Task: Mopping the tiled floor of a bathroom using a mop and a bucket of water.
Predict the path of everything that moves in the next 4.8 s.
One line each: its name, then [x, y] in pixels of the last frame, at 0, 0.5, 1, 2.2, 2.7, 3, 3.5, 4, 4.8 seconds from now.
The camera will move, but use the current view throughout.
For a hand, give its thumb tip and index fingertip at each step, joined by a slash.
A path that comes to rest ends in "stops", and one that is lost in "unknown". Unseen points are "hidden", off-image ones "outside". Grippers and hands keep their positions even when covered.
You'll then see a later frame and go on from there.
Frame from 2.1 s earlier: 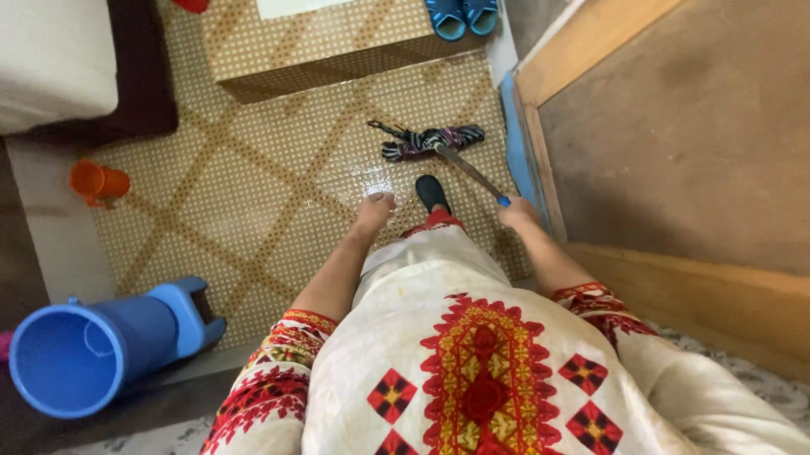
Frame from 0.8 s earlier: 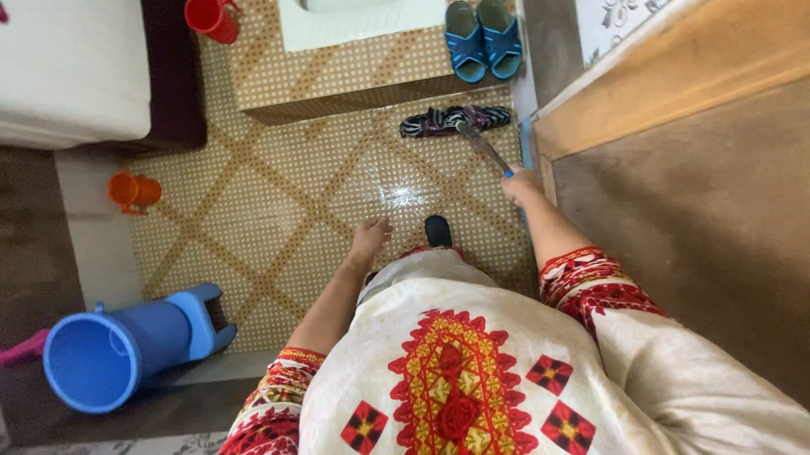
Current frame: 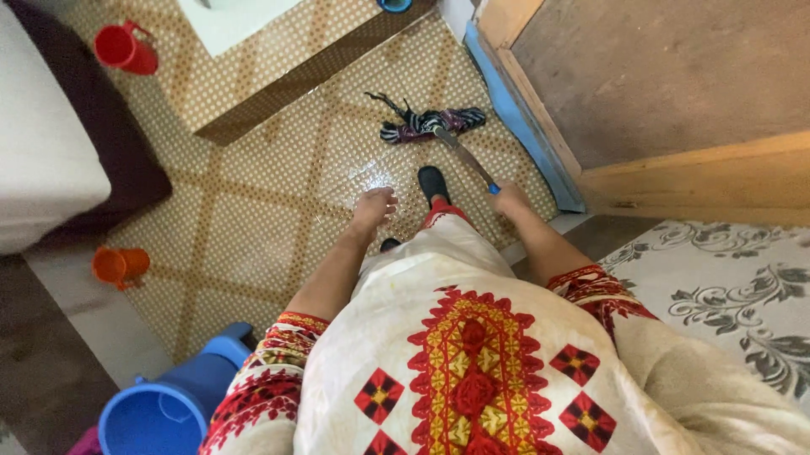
mop with striped cloth head and blue grip: [440, 131] [438, 71] [422, 28] [489, 163] [510, 161] [501, 179] [439, 233] [454, 235] [534, 189]
left hand: [388, 190]/[393, 190] [375, 130]/[379, 137] [346, 95]/[353, 99] [408, 154]/[410, 159] [373, 174]/[375, 176] [381, 185]/[381, 187] [345, 230]/[350, 231] [354, 231]/[360, 232] [398, 204]/[401, 206]
right hand: [486, 196]/[491, 188] [477, 135]/[480, 129] [471, 86]/[478, 84] [487, 251]/[487, 256] [476, 213]/[483, 209] [471, 239]/[480, 238] [411, 303]/[419, 295] [419, 289]/[428, 289] [483, 236]/[497, 236]

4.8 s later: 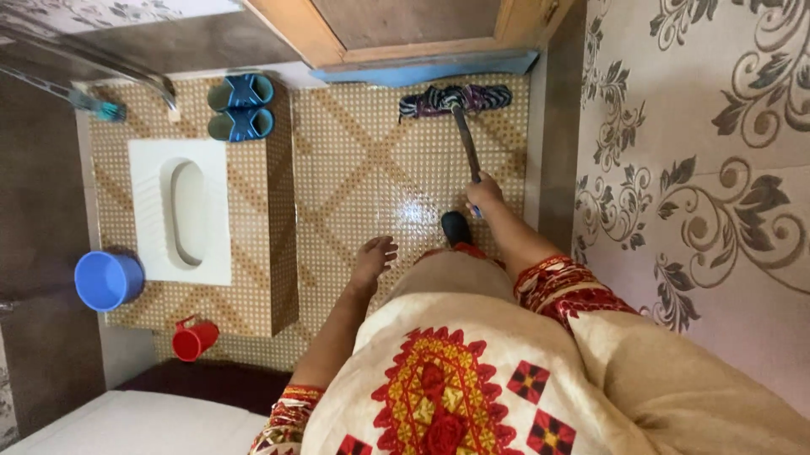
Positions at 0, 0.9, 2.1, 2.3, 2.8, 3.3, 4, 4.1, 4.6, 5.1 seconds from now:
mop with striped cloth head and blue grip: [457, 109] [452, 229] [464, 107] [466, 115] [444, 208] [438, 211] [421, 115] [420, 117] [410, 196] [368, 231]
left hand: [386, 240]/[392, 237] [384, 290]/[395, 284] [382, 233]/[377, 228] [384, 239]/[380, 233] [388, 288]/[391, 283] [385, 284]/[390, 279] [376, 243]/[380, 241] [378, 243]/[380, 241] [374, 285]/[380, 279] [350, 299]/[356, 293]
right hand: [468, 181]/[480, 167] [485, 294]/[492, 282] [489, 184]/[489, 180] [489, 184]/[493, 189] [476, 284]/[480, 284] [469, 273]/[472, 268] [450, 177]/[457, 177] [450, 181]/[458, 190] [443, 242]/[452, 244] [418, 265]/[422, 257]

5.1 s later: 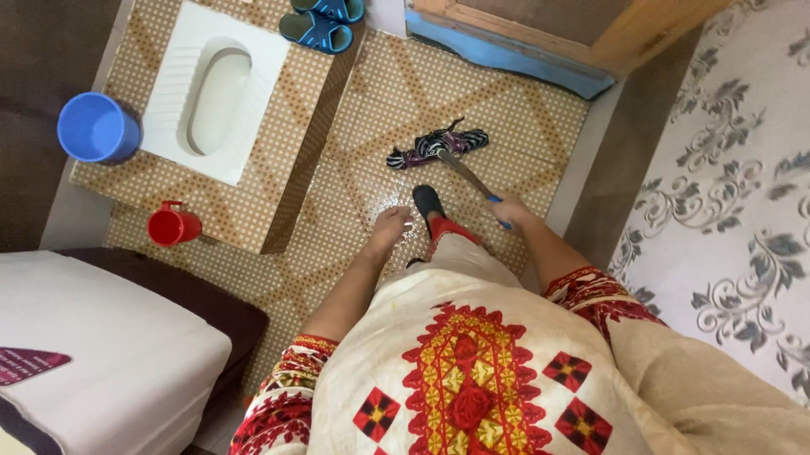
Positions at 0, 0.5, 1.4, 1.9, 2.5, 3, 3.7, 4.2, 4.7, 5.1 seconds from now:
mop with striped cloth head and blue grip: [444, 154] [403, 59] [431, 111] [500, 145] [573, 71] [543, 111] [508, 217] [543, 237] [552, 238] [513, 257]
left hand: [408, 209]/[411, 209] [357, 156]/[364, 165] [359, 166]/[367, 163] [395, 172]/[405, 172] [463, 118]/[473, 120] [500, 114]/[498, 108] [484, 159]/[475, 162] [551, 216]/[542, 219] [583, 232]/[573, 234] [552, 221]/[544, 221]
right hand: [483, 202]/[484, 199] [427, 118]/[432, 120] [455, 180]/[461, 179] [504, 222]/[497, 230] [556, 133]/[549, 142] [515, 188]/[513, 193] [439, 259]/[427, 256] [542, 257]/[535, 253] [508, 257]/[505, 249] [480, 228]/[485, 221]

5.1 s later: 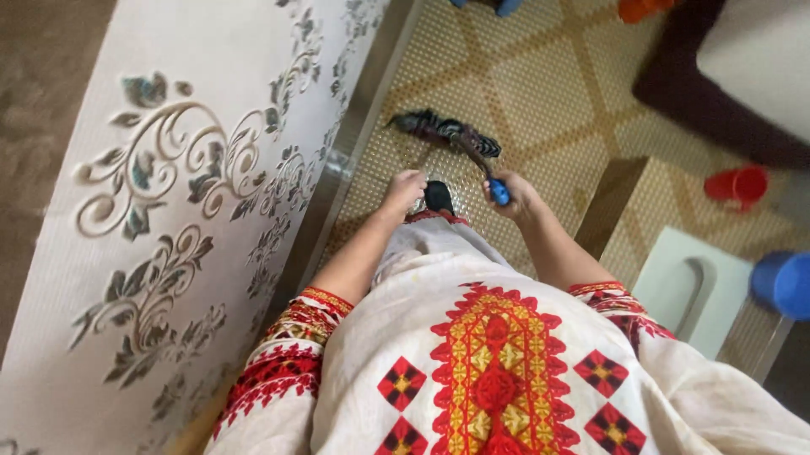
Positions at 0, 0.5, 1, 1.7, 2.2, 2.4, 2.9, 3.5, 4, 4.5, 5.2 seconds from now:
mop with striped cloth head and blue grip: [457, 138] [515, 112] [574, 38] [550, 173] [620, 165] [653, 137] [666, 120] [555, 176] [514, 91] outside [517, 138]
left hand: [423, 173]/[426, 175] [439, 165]/[439, 168] [487, 135]/[484, 141] [509, 190]/[506, 197] [558, 174]/[552, 179] [583, 172]/[574, 179] [570, 171]/[562, 175] [503, 199]/[498, 199] [446, 155]/[443, 157] [448, 106]/[445, 112] [455, 156]/[454, 163]
right hand: [490, 170]/[485, 177] [510, 165]/[508, 169] [597, 112]/[596, 111] [557, 252]/[556, 254] [617, 237]/[618, 237] [643, 211]/[641, 212] [653, 182]/[651, 177] [564, 251]/[569, 232] [521, 169]/[528, 163] [492, 57]/[504, 58] [525, 214]/[520, 220]

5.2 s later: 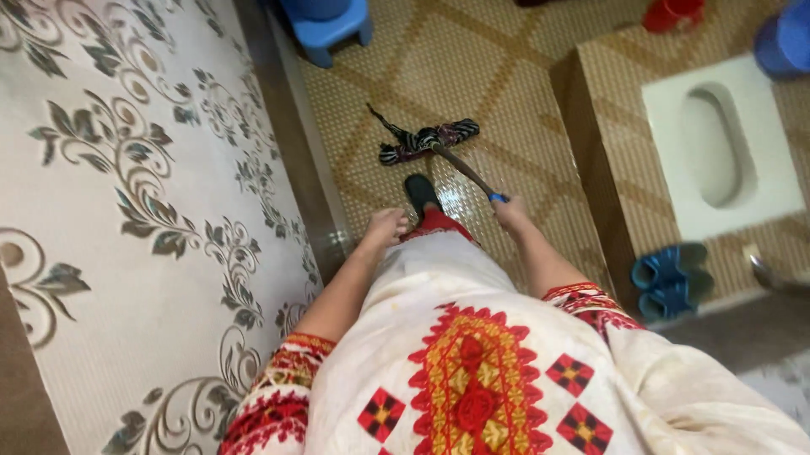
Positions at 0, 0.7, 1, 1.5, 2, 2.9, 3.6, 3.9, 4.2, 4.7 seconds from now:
mop with striped cloth head and blue grip: [438, 148] [500, 104] [503, 51] [507, 57] [509, 165] [560, 88] [539, 98] [506, 166] [471, 205] [411, 140]
left hand: [400, 207]/[405, 210] [452, 154]/[454, 157] [454, 151]/[453, 158] [456, 159]/[455, 164] [468, 203]/[470, 210] [529, 157]/[527, 167] [506, 194]/[506, 196] [483, 243]/[483, 242] [455, 271]/[451, 266] [396, 255]/[398, 253]
right hand: [492, 198]/[493, 204] [547, 160]/[546, 162] [550, 112]/[552, 108] [542, 112]/[539, 108] [545, 235]/[550, 226] [622, 140]/[623, 135] [575, 148]/[572, 145] [553, 213]/[549, 204] [522, 240]/[521, 235] [451, 194]/[451, 186]

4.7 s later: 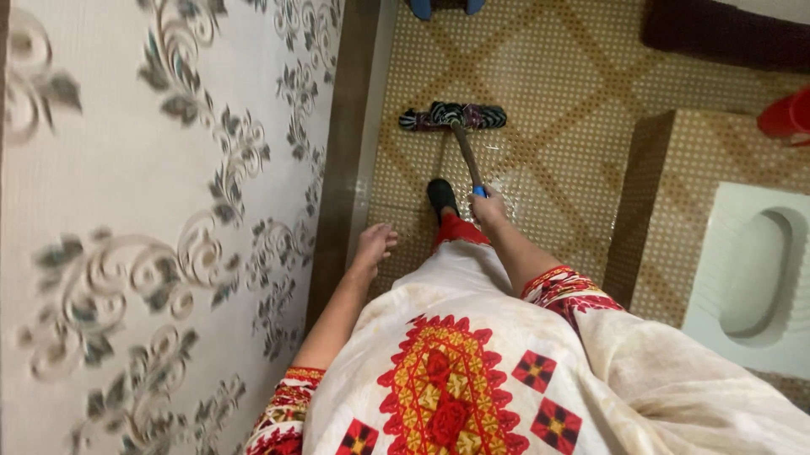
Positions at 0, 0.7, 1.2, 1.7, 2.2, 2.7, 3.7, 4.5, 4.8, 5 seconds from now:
mop with striped cloth head and blue grip: [457, 126] [446, 56] [458, 171] [510, 175] [575, 103] [554, 124] [645, 221] [572, 246] [533, 273] [535, 290]
left hand: [388, 225]/[392, 225] [370, 173]/[376, 177] [386, 200]/[392, 200] [415, 195]/[420, 198] [467, 144]/[469, 152] [495, 122]/[497, 129] [579, 154]/[571, 161] [542, 190]/[535, 195] [529, 214]/[523, 218] [530, 221]/[520, 222]
right hand: [468, 196]/[473, 188] [458, 120]/[461, 116] [478, 240]/[477, 239] [512, 248]/[512, 251] [564, 169]/[559, 174] [535, 205]/[538, 203] [589, 245]/[588, 241] [494, 261]/[496, 257] [460, 283]/[459, 278] [463, 299]/[460, 294]

